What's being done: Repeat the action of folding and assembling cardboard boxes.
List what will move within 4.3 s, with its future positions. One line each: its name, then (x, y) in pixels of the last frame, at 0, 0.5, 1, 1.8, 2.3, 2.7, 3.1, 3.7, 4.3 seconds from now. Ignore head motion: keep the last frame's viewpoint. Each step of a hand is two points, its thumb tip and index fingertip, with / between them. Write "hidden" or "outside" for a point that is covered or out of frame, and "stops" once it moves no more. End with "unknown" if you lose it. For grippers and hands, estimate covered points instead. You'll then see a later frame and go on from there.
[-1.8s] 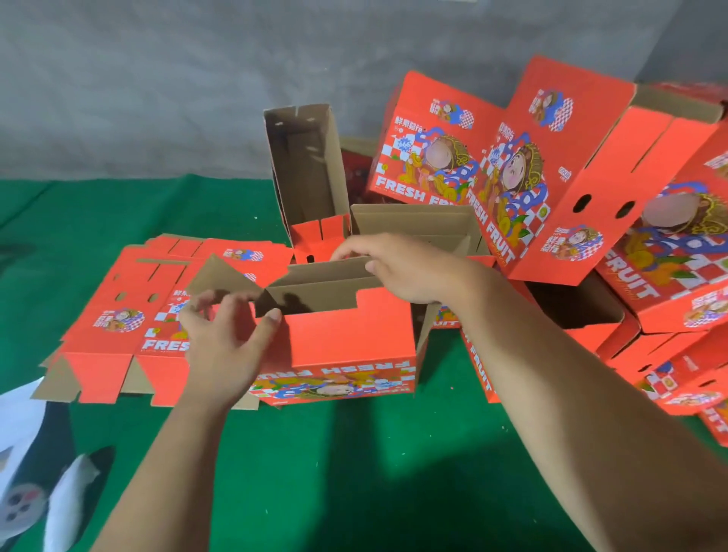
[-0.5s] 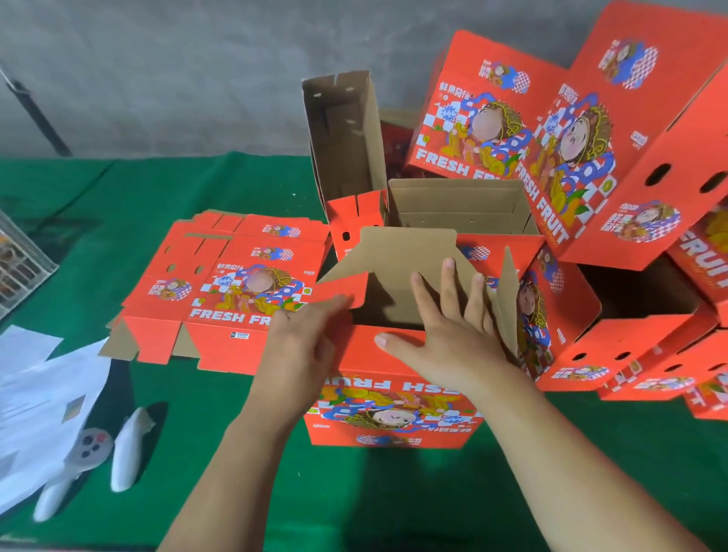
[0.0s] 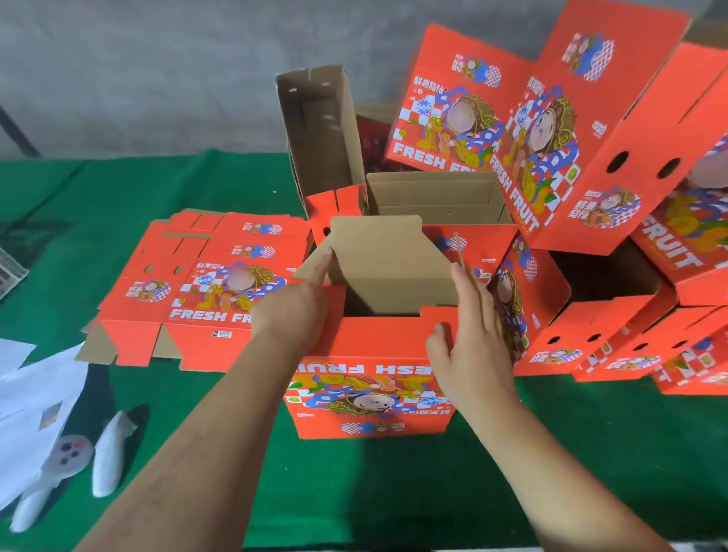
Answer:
red Fresh Fruit cardboard box: (373, 353) (379, 363) (376, 365) (364, 326) (389, 221) (441, 81) (458, 116) stops
red Fresh Fruit cardboard box: (207, 290) (207, 290) (207, 290) (207, 290) (207, 290) (207, 290) (207, 290) (207, 290) (194, 280)
left hand: (314, 289)/(322, 243) (316, 291)/(329, 282) (350, 322)/(310, 278) (272, 341)/(267, 308) (324, 287)/(316, 262) (372, 177)/(342, 122) (396, 180)/(399, 160) (329, 243)/(333, 234) (222, 313)/(223, 308)
right hand: (441, 328)/(457, 265) (443, 283)/(442, 299) (388, 324)/(422, 278) (439, 326)/(422, 347) (468, 264)/(468, 219) (509, 126)/(562, 73) (431, 188)/(445, 156) (339, 256)/(333, 226) (249, 308)/(278, 298)

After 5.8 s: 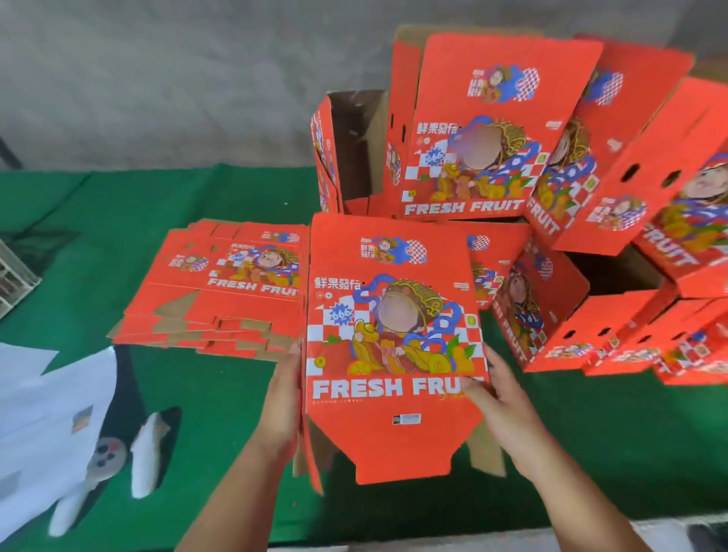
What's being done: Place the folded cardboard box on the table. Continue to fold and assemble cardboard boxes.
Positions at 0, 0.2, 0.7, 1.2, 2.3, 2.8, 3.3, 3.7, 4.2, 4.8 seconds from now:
red Fresh Fruit cardboard box: (392, 341) (382, 372) (396, 377) (420, 358) (417, 356) (414, 352) (422, 359) (417, 358) (417, 375) (421, 340)
left hand: (304, 343)/(334, 351) (278, 357)/(312, 372) (276, 340)/(312, 357) (315, 341)/(322, 351) (354, 338)/(358, 302) (366, 308)/(355, 262) (378, 307)/(367, 284) (393, 327)/(360, 295) (327, 301)/(349, 318) (372, 367)/(360, 351)
right hand: (460, 382)/(465, 348) (465, 378)/(460, 367) (558, 314)/(493, 316) (519, 318)/(517, 310) (422, 346)/(438, 285) (480, 343)/(504, 300) (501, 310)/(496, 334) (443, 334)/(470, 278) (486, 290)/(480, 297) (505, 381)/(488, 340)

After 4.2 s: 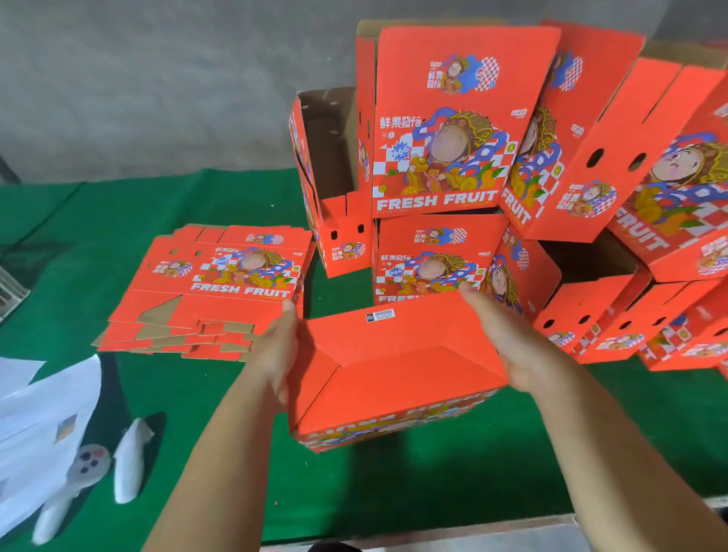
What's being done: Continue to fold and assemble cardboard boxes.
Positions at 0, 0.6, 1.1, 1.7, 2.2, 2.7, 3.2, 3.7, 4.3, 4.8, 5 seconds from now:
red Fresh Fruit cardboard box: (392, 370) (397, 334) (392, 304) (387, 280) (391, 267) (416, 261) stops
red Fresh Fruit cardboard box: (216, 282) (216, 282) (216, 282) (216, 282) (216, 282) (216, 282) (218, 284) (214, 278) (229, 319) (231, 342) (245, 345)
left hand: (295, 298)/(319, 315) (341, 362)/(332, 347) (339, 332)/(330, 303) (346, 265)/(332, 257) (346, 272)/(316, 265) (284, 324)/(289, 321) (232, 347)/(218, 347) (220, 336)/(218, 336) (124, 354)/(127, 357) (116, 381)/(56, 367) (113, 372)/(76, 375)
right hand: (452, 281)/(451, 289) (477, 372)/(461, 331) (442, 318)/(452, 300) (415, 273)/(450, 267) (410, 264)/(432, 296) (299, 325)/(304, 323) (259, 330)/(276, 332) (252, 318)/(256, 330) (311, 335)/(303, 320) (356, 328)/(349, 322) (374, 321)/(372, 317)

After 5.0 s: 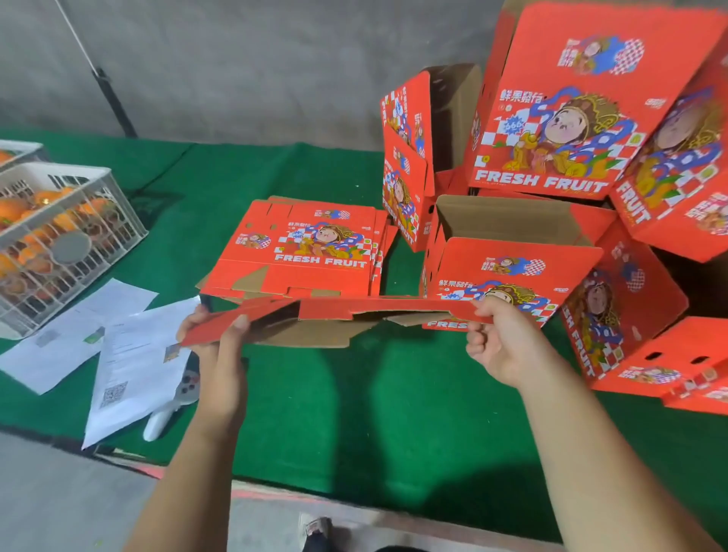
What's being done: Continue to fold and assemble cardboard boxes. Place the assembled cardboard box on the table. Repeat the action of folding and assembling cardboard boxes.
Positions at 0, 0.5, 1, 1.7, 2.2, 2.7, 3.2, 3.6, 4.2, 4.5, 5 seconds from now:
red Fresh Fruit cardboard box: (336, 315) (376, 314) (430, 350) (419, 339) (401, 339) (407, 340) (432, 336) (426, 353) (434, 352) (442, 349) (443, 346)
left hand: (242, 316)/(213, 312) (304, 307)/(288, 281) (368, 309)/(342, 278) (362, 312)/(328, 286) (372, 337)/(328, 286) (401, 325)/(362, 292) (478, 403)/(414, 329) (341, 281)/(324, 267) (333, 269)/(347, 286) (339, 267)/(369, 282) (369, 277)/(377, 293)
right hand: (472, 317)/(470, 312) (464, 283)/(443, 291) (493, 276)/(514, 263) (477, 292)/(519, 283) (415, 293)/(478, 253) (406, 306)/(426, 249) (457, 313)/(465, 281) (470, 333)/(462, 292) (539, 289)/(541, 262) (563, 296)/(584, 259) (536, 314)/(511, 248)

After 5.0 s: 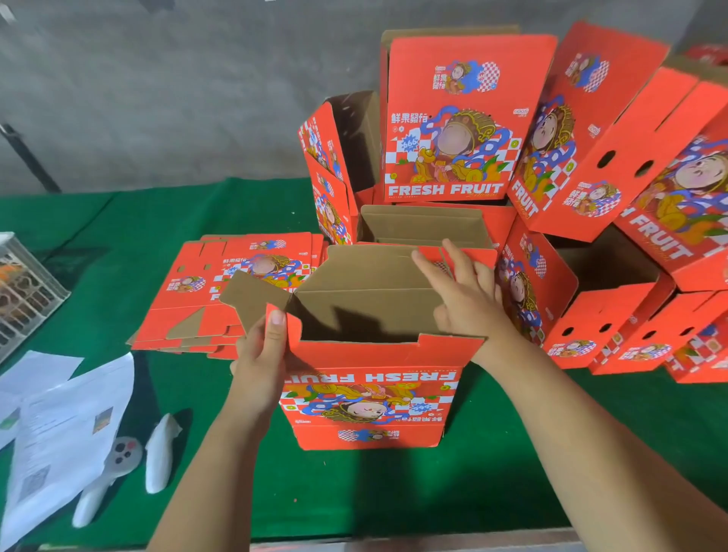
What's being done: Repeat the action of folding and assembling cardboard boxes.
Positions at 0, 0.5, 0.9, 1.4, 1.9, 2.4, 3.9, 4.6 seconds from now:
red Fresh Fruit cardboard box: (370, 359) (367, 352) (363, 352) (373, 350) (383, 354) (389, 356) (396, 264) (442, 161)
left hand: (272, 306)/(295, 319) (302, 328)/(254, 296) (283, 340)/(285, 310) (350, 298)/(349, 284) (364, 324)/(357, 299) (353, 339)/(308, 291) (318, 321)/(300, 272) (380, 211)/(383, 201)
right hand: (448, 312)/(413, 256) (455, 313)/(460, 270) (440, 337)/(418, 286) (458, 354)/(424, 328) (434, 348)/(427, 329) (416, 335)/(445, 281) (474, 286)/(450, 289) (494, 183)/(562, 148)

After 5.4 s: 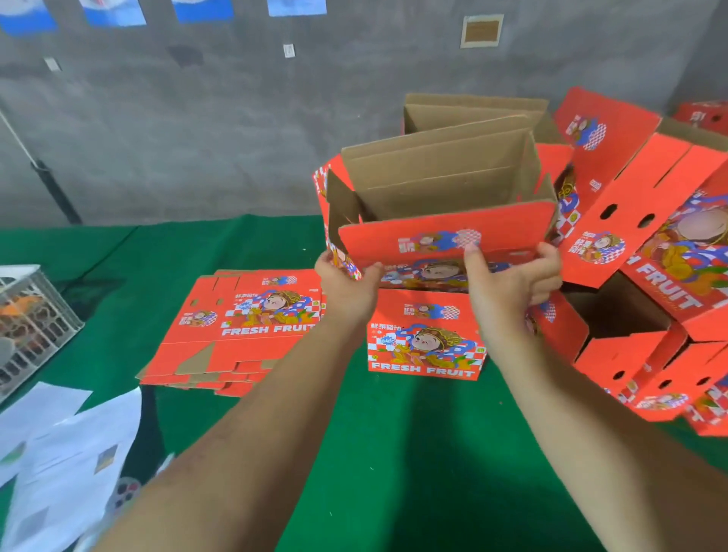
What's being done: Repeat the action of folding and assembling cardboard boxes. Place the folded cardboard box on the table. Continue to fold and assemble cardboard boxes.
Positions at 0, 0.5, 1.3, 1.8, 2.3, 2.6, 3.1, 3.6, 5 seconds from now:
red Fresh Fruit cardboard box: (444, 222) (447, 232) (464, 254) stops
red Fresh Fruit cardboard box: (241, 327) (241, 327) (241, 327) (241, 327) (230, 316) (225, 315) (252, 329) (300, 375) (281, 388)
left hand: (377, 264)/(336, 252) (365, 215)/(354, 216) (364, 305)/(373, 306) (232, 363)/(236, 357) (221, 360)/(224, 348) (211, 369)/(220, 354) (187, 393)/(197, 403) (228, 426)/(249, 444) (273, 529)/(250, 454)
right hand: (467, 249)/(527, 246) (467, 225)/(517, 241) (376, 310)/(372, 302) (287, 358)/(290, 354) (303, 354)/(316, 360) (311, 356)/(311, 355) (337, 359)/(327, 331) (407, 389)/(401, 350) (312, 426)/(309, 388)

